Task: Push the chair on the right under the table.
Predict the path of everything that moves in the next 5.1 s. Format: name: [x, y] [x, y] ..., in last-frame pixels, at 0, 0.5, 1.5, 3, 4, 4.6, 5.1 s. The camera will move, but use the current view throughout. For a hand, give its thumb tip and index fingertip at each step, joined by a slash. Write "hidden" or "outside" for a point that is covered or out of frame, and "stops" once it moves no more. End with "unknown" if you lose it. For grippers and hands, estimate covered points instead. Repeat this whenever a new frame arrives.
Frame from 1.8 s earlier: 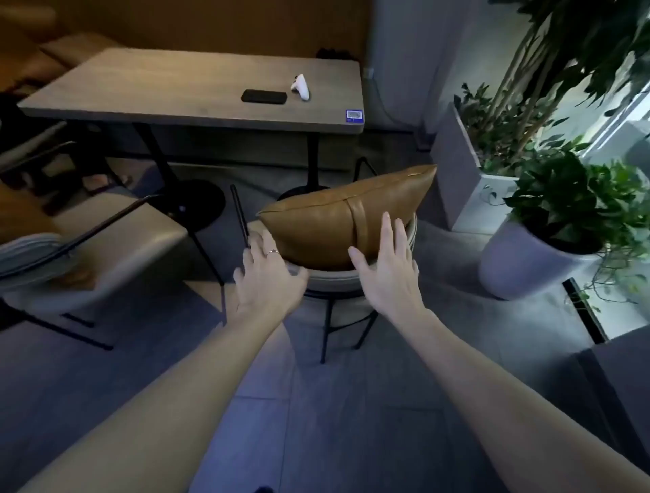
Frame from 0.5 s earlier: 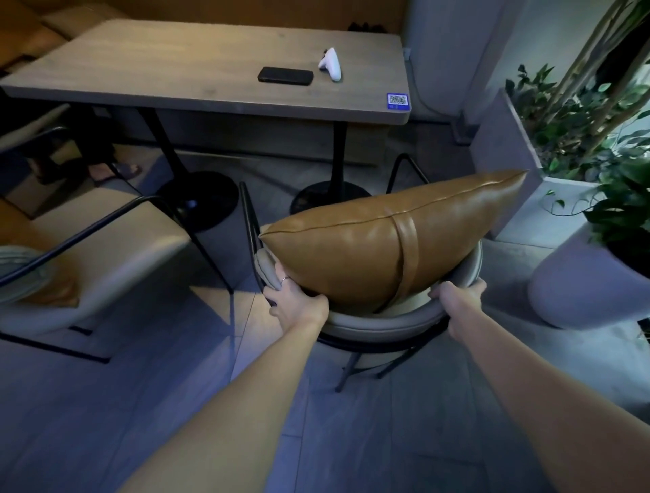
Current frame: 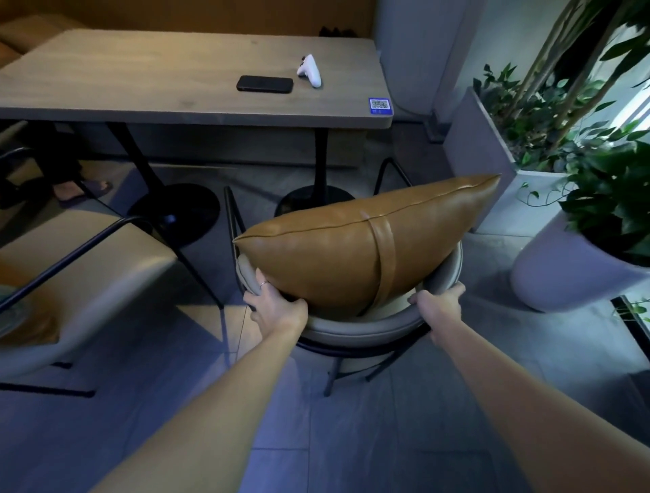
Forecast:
grey armchair with brown cushion: [347, 293] [339, 300] [317, 299] [309, 261] [306, 234] stops
left hand: [293, 304]/[268, 284] [277, 309]/[256, 286] [236, 296]/[230, 274] [266, 263]/[221, 231] [268, 221]/[232, 202] [272, 215]/[228, 192] [283, 179]/[268, 113]
right hand: [409, 299]/[444, 287] [402, 313]/[433, 296] [367, 314]/[408, 297] [343, 267]/[382, 242] [327, 226]/[370, 213] [327, 220]/[369, 212] [365, 206]/[406, 173]

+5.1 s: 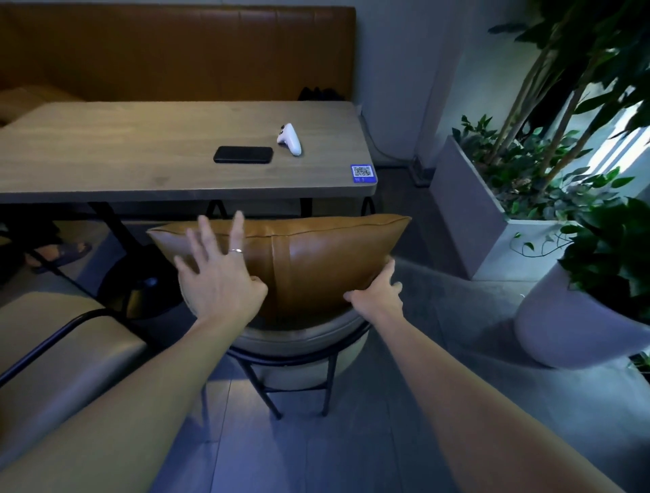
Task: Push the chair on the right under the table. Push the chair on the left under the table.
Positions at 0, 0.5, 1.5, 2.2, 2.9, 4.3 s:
grey armchair with brown cushion: [287, 310] [283, 313] [315, 303] stops
grey armchair with brown cushion: [49, 366] [49, 366] [49, 366] [49, 366] [49, 366] [48, 399]
left hand: [256, 277]/[235, 210] [285, 283]/[273, 226] outside unknown
right hand: [351, 297]/[394, 256] [351, 303]/[392, 262] [11, 268]/[70, 220] unknown

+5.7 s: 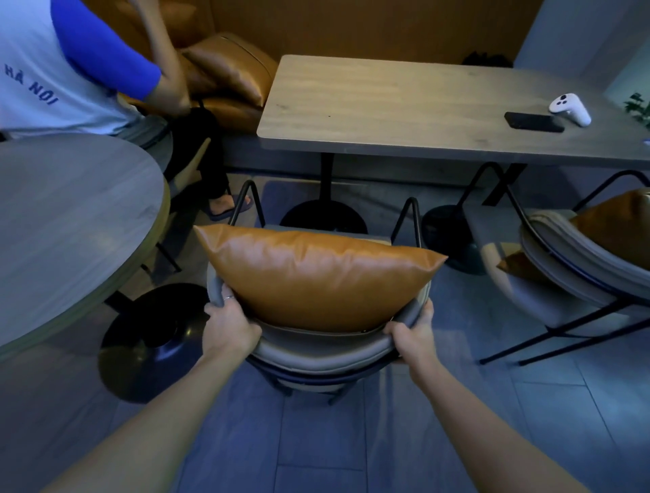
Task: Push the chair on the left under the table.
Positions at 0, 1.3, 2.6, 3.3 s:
grey armchair with brown cushion: [320, 310] [329, 285] [335, 267] [333, 265]
left hand: [248, 324]/[227, 286] [252, 280]/[239, 245] [265, 256]/[252, 224] [266, 254]/[253, 220]
right hand: [384, 328]/[423, 298] [378, 296]/[425, 271] [379, 269]/[427, 246] [378, 270]/[428, 249]

